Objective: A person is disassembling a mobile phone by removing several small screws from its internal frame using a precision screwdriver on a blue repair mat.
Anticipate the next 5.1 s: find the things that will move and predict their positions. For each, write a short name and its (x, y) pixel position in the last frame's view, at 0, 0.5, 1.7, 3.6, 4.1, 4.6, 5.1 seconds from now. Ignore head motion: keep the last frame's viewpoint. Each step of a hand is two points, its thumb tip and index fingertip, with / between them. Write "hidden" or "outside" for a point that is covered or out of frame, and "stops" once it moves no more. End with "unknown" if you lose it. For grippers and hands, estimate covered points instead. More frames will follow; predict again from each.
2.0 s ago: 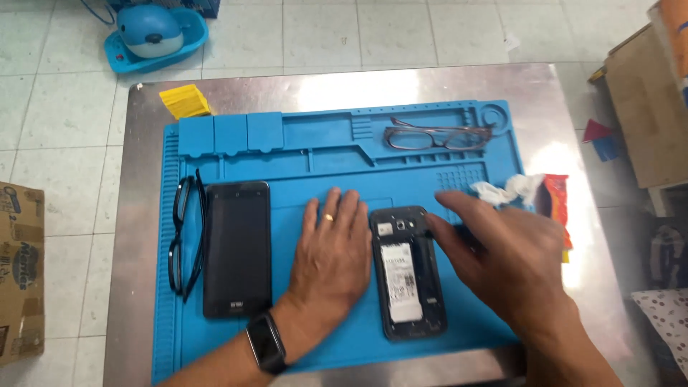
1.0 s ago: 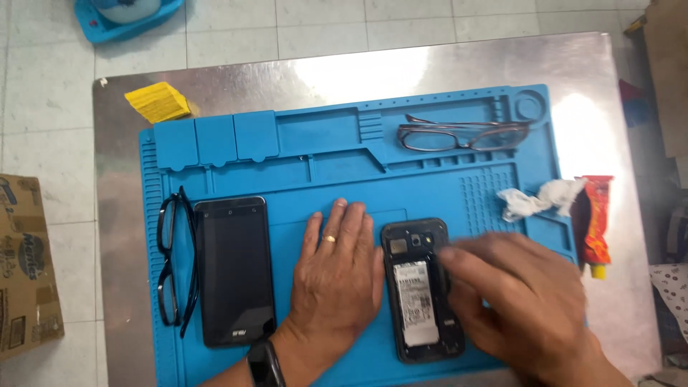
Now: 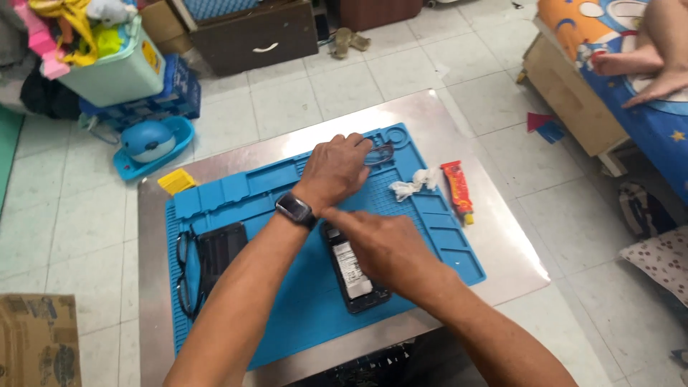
thin brown-framed eyeglasses: (374, 154) (362, 155) (301, 247) hidden hidden hidden hidden
left hand: (364, 169)/(370, 148) (337, 166)/(349, 157) (262, 254)/(287, 234) unknown
right hand: (352, 231)/(322, 211) (355, 225)/(336, 204) (330, 230)/(320, 228) unknown

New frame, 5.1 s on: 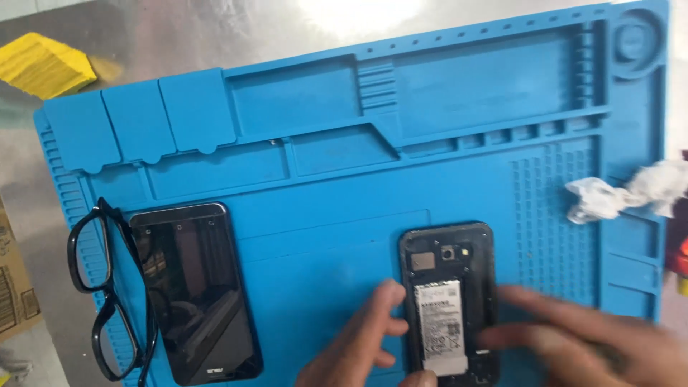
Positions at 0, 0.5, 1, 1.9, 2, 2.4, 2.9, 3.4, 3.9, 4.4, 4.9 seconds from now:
Samsung phone with exposed battery: (449, 309) (467, 313) (501, 316) (472, 364) (466, 380) (411, 357) (409, 355) (397, 350) (403, 352) stops
black precision screwdriver: hidden hidden hidden outside outside (496, 386) (501, 376) (496, 366) (493, 367) (493, 364) (496, 370)
left hand: (430, 373)/(390, 276) (448, 363)/(389, 264) (459, 353)/(412, 269) outside/(470, 371) outside outside/(417, 364) (400, 359)/(419, 339) (373, 344)/(395, 332) (378, 357)/(399, 348) (390, 375)/(404, 355) (377, 365)/(400, 337)
right hand: (568, 330)/(537, 276) (536, 345)/(509, 280) (536, 357)/(483, 311) (520, 361)/outside (510, 357)/outside (449, 327)/(431, 384) (450, 328)/(439, 383) (440, 327)/outside (440, 334)/outside (440, 333)/(422, 380) (443, 340)/outside

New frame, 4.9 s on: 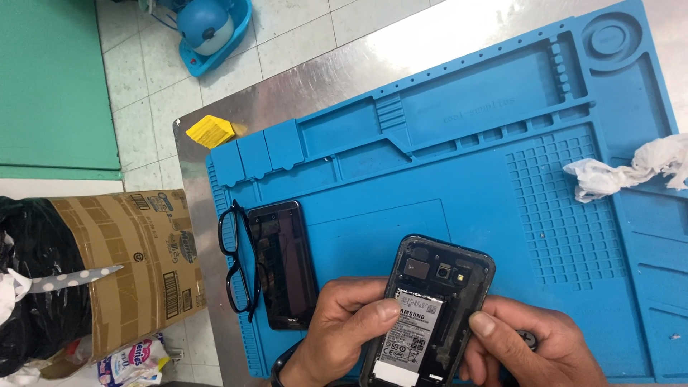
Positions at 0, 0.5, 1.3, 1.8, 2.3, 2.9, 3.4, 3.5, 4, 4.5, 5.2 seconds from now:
Samsung phone with exposed battery: (429, 315) (428, 315) (430, 319) (432, 325) (430, 321) (431, 318) (436, 315) (434, 315) (432, 319) (440, 316) (454, 322)
black precision screwdriver: (526, 343) (525, 344) (527, 340) (525, 339) (525, 340) (520, 348) (527, 341) (526, 341) (528, 341) outside outside
left hand: (392, 303)/(417, 292) (393, 302)/(419, 289) (397, 313)/(425, 291) (399, 332)/(424, 298) (398, 323)/(423, 295) (393, 310)/(404, 319) (396, 314)/(419, 302) (397, 313)/(423, 292) (398, 316)/(419, 302) (414, 300)/(421, 306) (433, 304)/(386, 339)
right hand: (472, 312)/(469, 365) (472, 315)/(465, 361) (474, 308)/(460, 351) (471, 303)/(452, 340) (475, 308)/(444, 318) (472, 306)/(475, 361) (478, 306)/(451, 326) (477, 306)/(456, 337) (476, 306)/(478, 363) (571, 319)/(535, 274) outside

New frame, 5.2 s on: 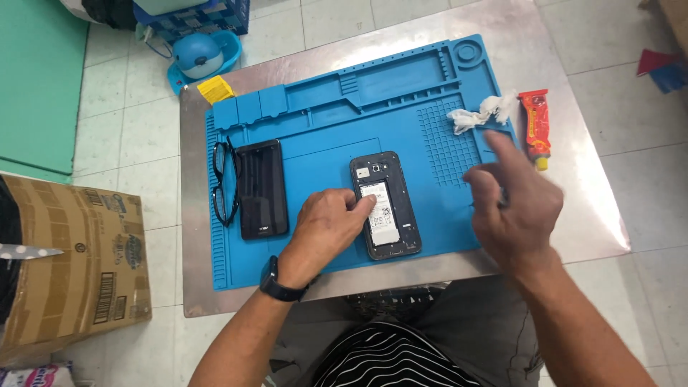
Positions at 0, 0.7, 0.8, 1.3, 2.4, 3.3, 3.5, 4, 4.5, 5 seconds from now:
black precision screwdriver: (502, 197) (444, 107) (426, 99) (418, 126) (412, 129) (408, 131) (398, 139) (411, 124) (414, 122) (402, 118)
left hand: (372, 198)/(338, 217) (390, 263)/(383, 227) (389, 262)/(385, 224) (402, 253)/(401, 233) (399, 259)/(394, 237) (416, 268)/(414, 272) unknown
right hand: (485, 169)/(488, 138) (433, 79)/(447, 78) (414, 73)/(425, 71) (410, 98)/(408, 91) (410, 96)/(407, 98) (396, 116)/(381, 93) (381, 135)/(358, 100) (402, 116)/(383, 94) (398, 129)/(393, 103) (387, 120)/(367, 104)

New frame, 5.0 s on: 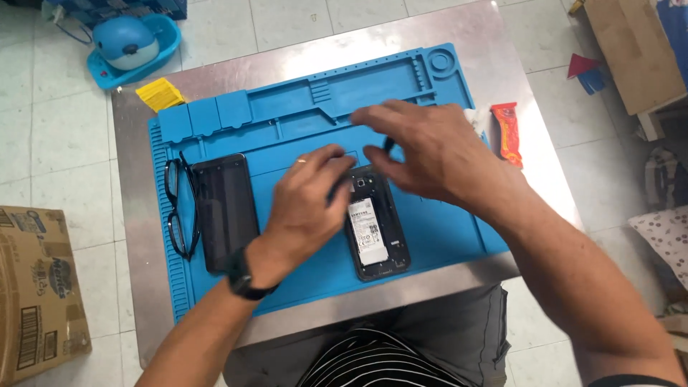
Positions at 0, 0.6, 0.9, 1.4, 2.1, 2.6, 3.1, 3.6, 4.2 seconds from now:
black precision screwdriver: (389, 143) (396, 145) (391, 145) (401, 145) (404, 144) (401, 139) (402, 139) stops
left hand: (349, 180)/(354, 160) (375, 202)/(360, 160) (373, 200)/(360, 158) (371, 196)/(360, 157) (370, 197)/(359, 159) (377, 175)/(375, 160) (372, 179)/(369, 163) stops
right hand: (373, 144)/(351, 128) (380, 147)/(369, 128) (375, 144)/(362, 128) (386, 141)/(377, 112) (385, 141)/(386, 113) (381, 148)/(383, 113) (378, 142)/(379, 110) (384, 139)/(383, 110) (387, 135)/(386, 111)

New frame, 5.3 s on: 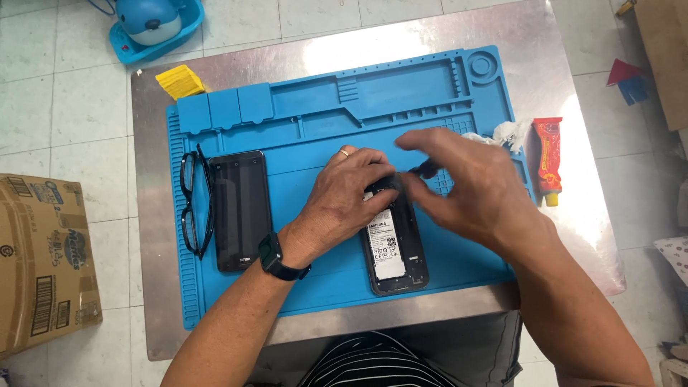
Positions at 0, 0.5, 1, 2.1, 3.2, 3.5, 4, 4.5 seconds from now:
black precision screwdriver: (429, 169) (428, 165) (445, 166) (458, 197) (460, 196) (458, 196) (457, 197) (466, 218)
right hand: (409, 172)/(402, 147) (409, 175)/(405, 138) (418, 158)/(435, 129) (452, 192)/(463, 190) (468, 188)/(466, 194) (466, 190)/(465, 194) (464, 190)/(464, 195) (471, 216)/(472, 215)

